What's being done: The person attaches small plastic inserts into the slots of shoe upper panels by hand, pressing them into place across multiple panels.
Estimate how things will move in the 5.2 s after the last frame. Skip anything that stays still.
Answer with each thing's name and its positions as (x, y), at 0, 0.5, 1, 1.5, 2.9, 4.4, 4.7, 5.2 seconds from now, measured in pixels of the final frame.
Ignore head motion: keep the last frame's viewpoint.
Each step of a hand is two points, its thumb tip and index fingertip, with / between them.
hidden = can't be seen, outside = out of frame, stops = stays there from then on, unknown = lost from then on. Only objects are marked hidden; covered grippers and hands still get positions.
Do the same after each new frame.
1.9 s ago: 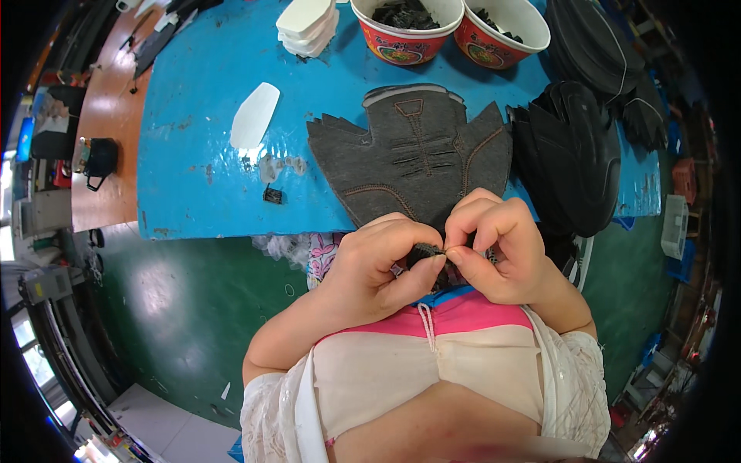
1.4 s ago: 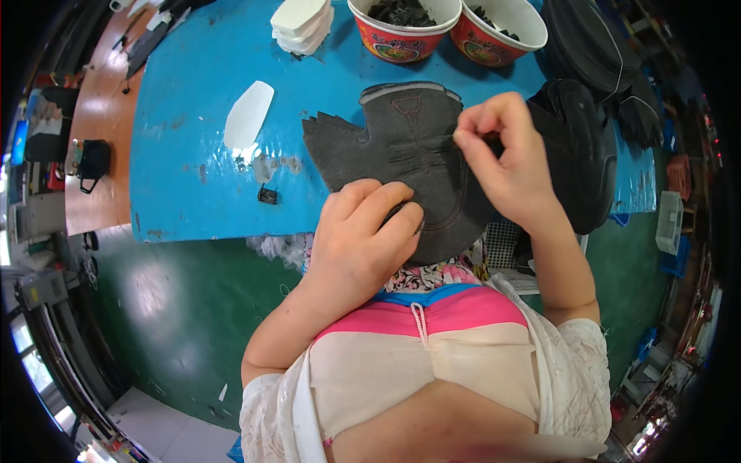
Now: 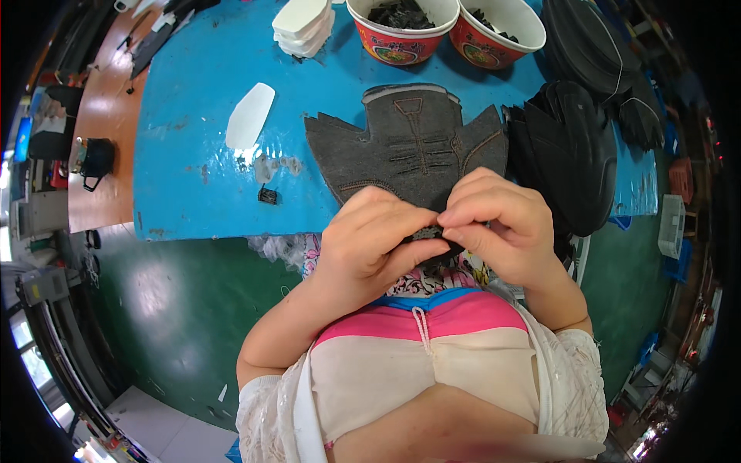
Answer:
bunch of black plastic inserts: (426, 233) (421, 255) (412, 269) (404, 223) (406, 235) hidden (394, 183) (381, 217)
left hand: (438, 249)/(433, 219) (429, 271)/(423, 246) (421, 283)/(426, 264) (394, 229)/(396, 212) (418, 261)/(429, 219) (386, 198)/(398, 174) (383, 190)/(393, 171) (341, 235)/(340, 220)
right hand: (447, 233)/(444, 217) (441, 254)/(447, 243) (433, 272)/(447, 261) (428, 146)/(439, 135) (434, 235)/(448, 226) (438, 161)/(425, 150) (442, 153)/(431, 140) (454, 255)/(447, 227)

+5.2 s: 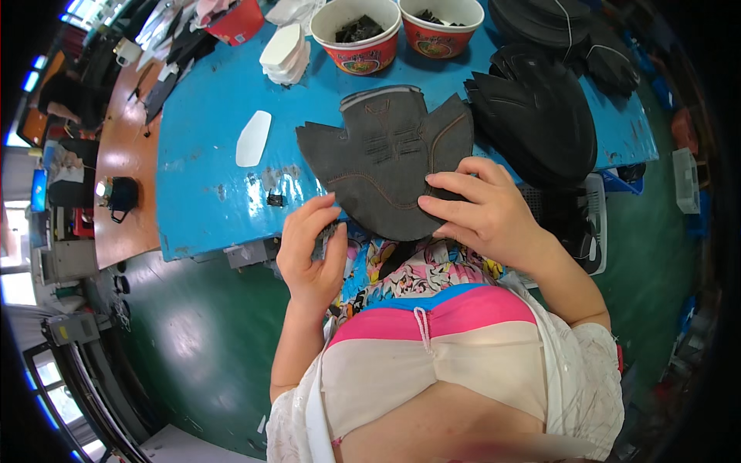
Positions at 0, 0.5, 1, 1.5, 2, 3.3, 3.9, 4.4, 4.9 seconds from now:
dark grey stitched shoe upper panel: (391, 160) (586, 49) (534, 94) (536, 110) stops
bunch of black plastic inserts: (369, 202) (360, 235) (410, 228) (407, 219) (387, 200) (364, 153) (400, 160) (398, 173) (367, 181)
left hand: (340, 226)/(334, 211) (368, 243)/(360, 216) (414, 236)/(415, 211) (414, 235)/(414, 204) (396, 204)/(399, 178) (363, 159)/(361, 132) (388, 159)/(400, 135) (389, 177)/(393, 151) (380, 194)/(364, 164)
right hand: (449, 230)/(431, 201) (620, 118)/(623, 110) (586, 142)/(578, 136) (432, 227)/(431, 207) (443, 189)/(450, 171) (470, 99)/(474, 85) (675, 187)/(678, 179) (525, 156)/(534, 118) (393, 179)/(399, 169)

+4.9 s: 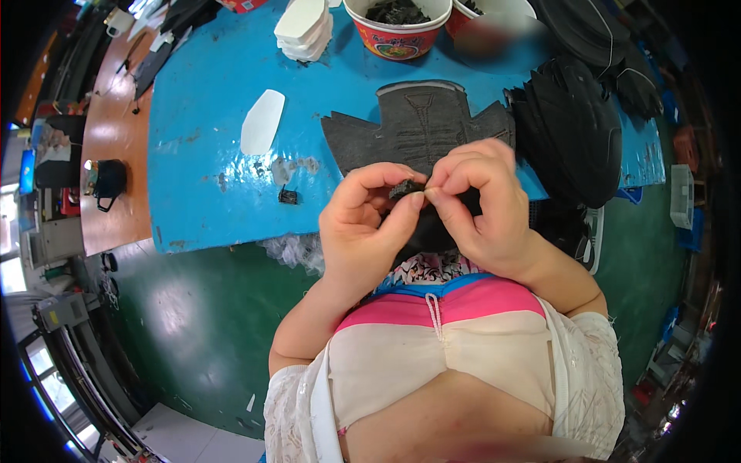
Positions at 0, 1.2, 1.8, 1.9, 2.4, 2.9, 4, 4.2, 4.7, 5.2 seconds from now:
bunch of black plastic inserts: (406, 189) hidden hidden hidden (436, 222) hidden hidden (436, 210) hidden hidden
left hand: (417, 203)/(404, 169) (411, 203)/(434, 171) (417, 196)/(435, 160) (422, 196)/(430, 164) (445, 233)/(443, 207) (416, 198)/(422, 175) (416, 186)/(431, 151) (438, 222)/(435, 193) (445, 241)/(453, 215) (435, 237)/(446, 217)
right hand: (433, 188)/(448, 183) (463, 150)/(470, 139) (479, 164)/(470, 148) (481, 169)/(478, 153) (454, 226)/(457, 217) (466, 148)/(470, 140) (489, 161)/(475, 141) (469, 214)/(472, 196) (456, 233)/(458, 214) (452, 226)/(458, 204)

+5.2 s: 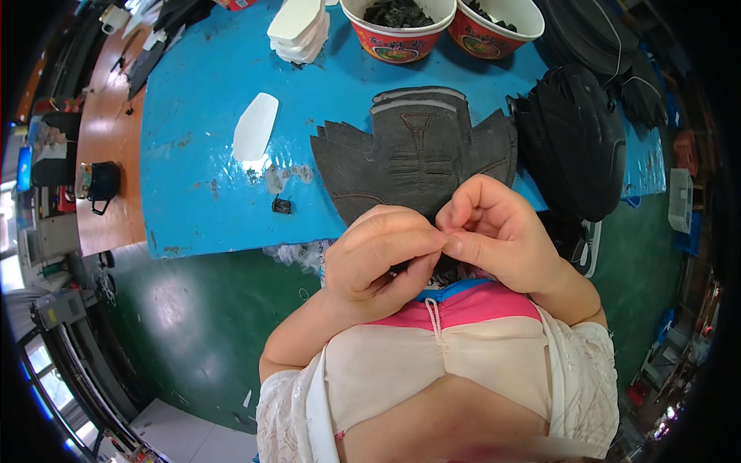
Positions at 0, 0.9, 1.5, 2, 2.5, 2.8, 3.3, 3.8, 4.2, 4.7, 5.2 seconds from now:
bunch of black plastic inserts: hidden hidden hidden hidden (388, 199) (415, 240) (405, 242) hidden hidden hidden hidden
left hand: (430, 251)/(442, 235) (405, 225)/(417, 204) (389, 188)/(403, 151) (386, 190)/(398, 152) (395, 209)/(398, 177) (420, 254)/(420, 226) (415, 246)/(414, 230) (393, 211)/(404, 197) (393, 204)/(408, 167) (389, 197)/(407, 162) (420, 196)/(425, 165)
right hand: (448, 242)/(455, 219) (427, 148)/(430, 135) (421, 143)/(422, 134) (436, 163)/(425, 145) (442, 190)/(437, 172) (436, 241)/(438, 229) (446, 252)/(450, 245) (433, 168)/(429, 157) (455, 165)/(445, 148) (475, 164)/(455, 149) (479, 159)/(460, 147)

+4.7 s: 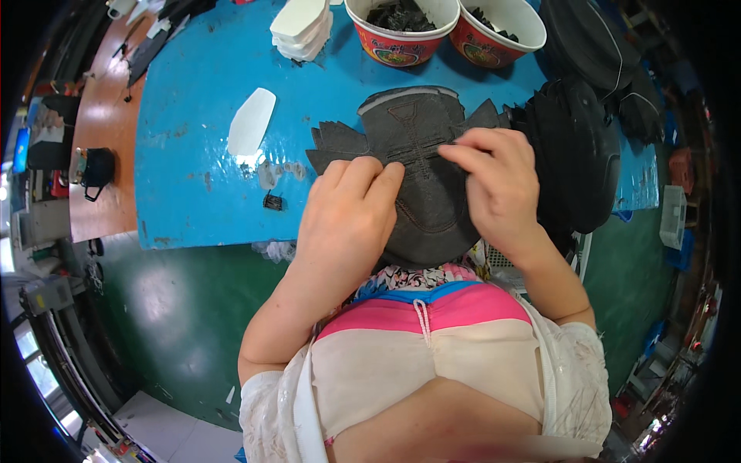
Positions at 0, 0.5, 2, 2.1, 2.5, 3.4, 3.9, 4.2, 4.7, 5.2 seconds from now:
bunch of black plastic inserts: hidden hidden (306, 198) (312, 199) (329, 203) (379, 213) (387, 217) (392, 219) (402, 223) (399, 207)
left hand: (379, 200)/(398, 166) (409, 201)/(416, 170) (301, 171)/(297, 148) (365, 192)/(353, 132) (424, 223)/(404, 134) (395, 228)/(395, 184) (410, 211)/(421, 169) (410, 205)/(421, 168) (406, 244)/(408, 207) (407, 225)/(398, 192)
right hand: (466, 171)/(446, 155) (471, 166)/(452, 153) (479, 152)/(466, 134) (460, 183)/(451, 161) (434, 230)/(431, 210) (454, 168)/(461, 159) (454, 169)/(455, 165) (462, 181)/(452, 171) (425, 240)/(443, 201) (430, 211)/(452, 182)

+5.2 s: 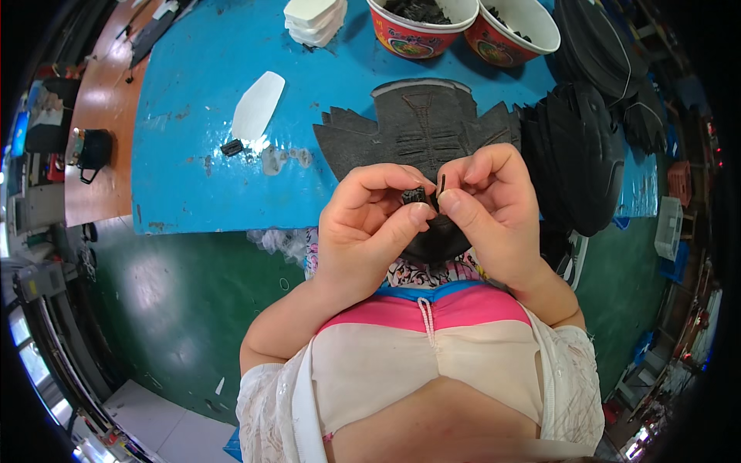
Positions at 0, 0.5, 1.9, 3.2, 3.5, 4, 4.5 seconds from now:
bunch of black plastic inserts: (413, 196) hidden hidden hidden hidden (269, 253) (299, 240)
thin black plastic insert: (442, 184) hidden (415, 164) (414, 160) hidden hidden hidden
left hand: (420, 215)/(413, 181) (383, 201)/(399, 184) (378, 207)/(401, 167) (384, 210)/(404, 162) (387, 208)/(407, 163) (280, 249)/(283, 235) (267, 249)/(240, 258)
right hand: (444, 202)/(468, 174) (451, 168)/(437, 155) (460, 173)/(440, 157) (459, 172)/(441, 155) (459, 169)/(444, 153) (456, 167)/(456, 145) (451, 164)/(448, 137)

